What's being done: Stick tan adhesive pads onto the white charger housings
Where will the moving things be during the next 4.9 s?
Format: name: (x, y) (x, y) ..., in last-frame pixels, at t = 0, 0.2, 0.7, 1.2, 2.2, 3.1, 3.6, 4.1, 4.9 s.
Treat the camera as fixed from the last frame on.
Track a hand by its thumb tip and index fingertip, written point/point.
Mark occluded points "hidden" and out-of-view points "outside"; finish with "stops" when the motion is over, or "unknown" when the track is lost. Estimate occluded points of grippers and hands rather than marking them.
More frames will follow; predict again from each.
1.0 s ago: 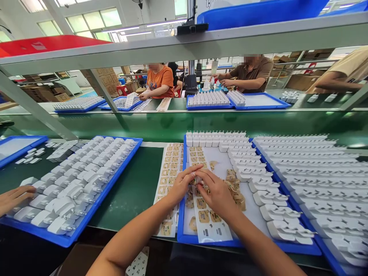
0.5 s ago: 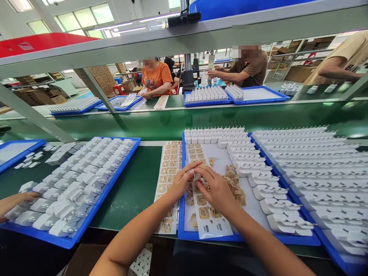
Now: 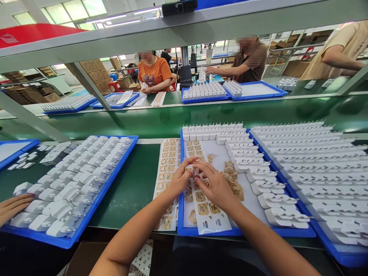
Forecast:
white charger housing: (191, 170) (192, 171) (194, 168) (200, 171) (189, 156) (110, 142) hidden hidden hidden
left hand: (192, 171)/(198, 159) (191, 170)/(200, 161) (199, 172)/(196, 154) (204, 180)/(204, 163) (192, 161)/(188, 153) (113, 143)/(109, 144) (108, 149)/(95, 152) unknown
right hand: (198, 177)/(191, 168) (198, 177)/(191, 169) (204, 172)/(196, 163) (207, 165)/(204, 166) (218, 177)/(217, 175) (213, 184)/(210, 177) (214, 185)/(209, 180) (215, 185)/(210, 185) (217, 205)/(216, 202)

